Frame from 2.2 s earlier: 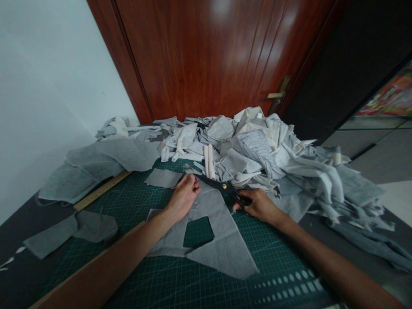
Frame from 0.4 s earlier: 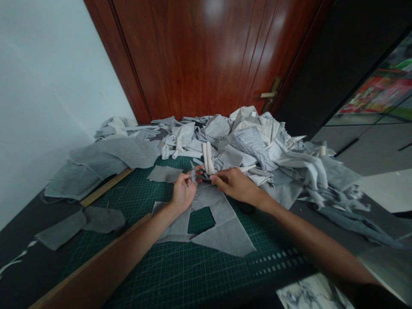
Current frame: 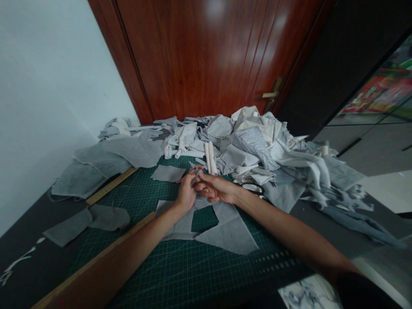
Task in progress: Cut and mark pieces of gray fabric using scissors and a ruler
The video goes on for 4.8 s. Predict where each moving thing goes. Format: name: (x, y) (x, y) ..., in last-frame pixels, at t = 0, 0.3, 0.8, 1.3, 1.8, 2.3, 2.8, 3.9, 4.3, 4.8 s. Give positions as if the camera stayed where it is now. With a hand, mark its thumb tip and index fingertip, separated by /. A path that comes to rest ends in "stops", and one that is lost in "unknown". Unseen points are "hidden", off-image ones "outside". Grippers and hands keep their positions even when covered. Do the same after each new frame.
small gray fabric strip: (196, 173) (199, 174) (202, 177) (205, 176) (205, 179) (205, 175) (210, 172) (208, 172) (209, 174) (200, 179)
left hand: (197, 172)/(200, 169) (199, 172)/(199, 172) (201, 175)/(200, 179) (200, 174)/(199, 181) (203, 177)/(202, 185) (201, 175)/(202, 182) (209, 180)/(206, 191) (203, 165)/(203, 175) (209, 170)/(208, 176) (207, 169)/(209, 168)
right hand: (194, 171)/(197, 185) (198, 173)/(206, 182) (200, 176)/(209, 188) (201, 176)/(207, 193) (200, 186)/(209, 198) (206, 173)/(213, 189) (209, 174)/(213, 185) (212, 159)/(216, 175) (210, 166)/(218, 171) (190, 209)/(193, 215)

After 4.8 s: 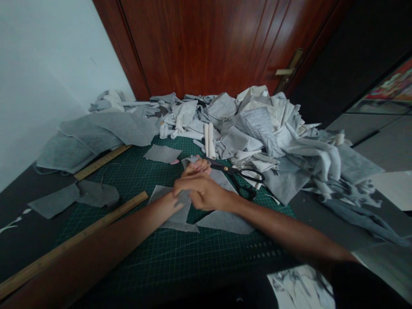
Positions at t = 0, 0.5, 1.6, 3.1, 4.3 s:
small gray fabric strip: (193, 161) (199, 153) (203, 158) (210, 166) hidden
left hand: (201, 151)/(204, 150) (199, 156)/(193, 174) (209, 163)/(207, 175) (212, 171)/(208, 185) (186, 143)/(185, 156)
right hand: (176, 192)/(179, 198) (198, 145)/(181, 152) (200, 155)/(194, 163) (209, 165)/(206, 158) (233, 130)/(237, 125)

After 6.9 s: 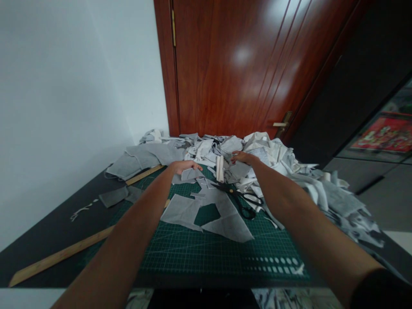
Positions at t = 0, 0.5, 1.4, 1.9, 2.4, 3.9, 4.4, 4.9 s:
large gray fabric piece with cutout: (206, 202) (202, 187) (221, 140) (213, 145) (206, 173) (203, 183) stops
left hand: (200, 171)/(203, 173) (198, 151)/(206, 148) (214, 111)/(220, 102) (197, 143)/(197, 142) (202, 169)/(205, 171) (208, 175)/(211, 181) stops

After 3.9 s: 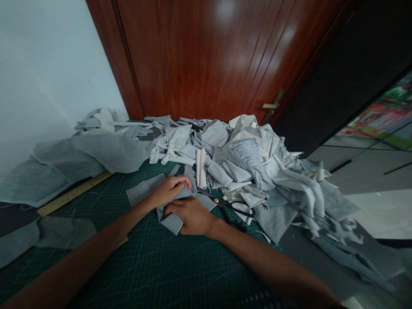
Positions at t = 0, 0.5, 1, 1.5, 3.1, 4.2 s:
large gray fabric piece with cutout: (176, 206) (177, 206) (178, 206) (177, 206) (177, 206) (168, 209)

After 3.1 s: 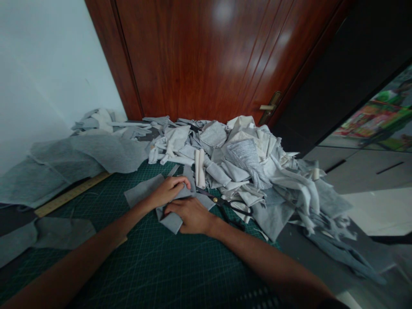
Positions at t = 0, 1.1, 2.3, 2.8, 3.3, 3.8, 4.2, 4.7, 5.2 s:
large gray fabric piece with cutout: (176, 206) (167, 209) (151, 230) (169, 230) (174, 204) (173, 201) (162, 200) (170, 198) (171, 196)
long wooden ruler: (122, 242) hidden hidden hidden hidden hidden hidden hidden (74, 278)
right hand: (173, 224)/(164, 218) (175, 224)/(169, 218) (171, 226)/(162, 219) (170, 224)/(168, 217) (180, 208)/(173, 198) (182, 206)/(175, 193) (184, 205)/(174, 193) (179, 204)/(174, 188) (115, 282)/(113, 258)

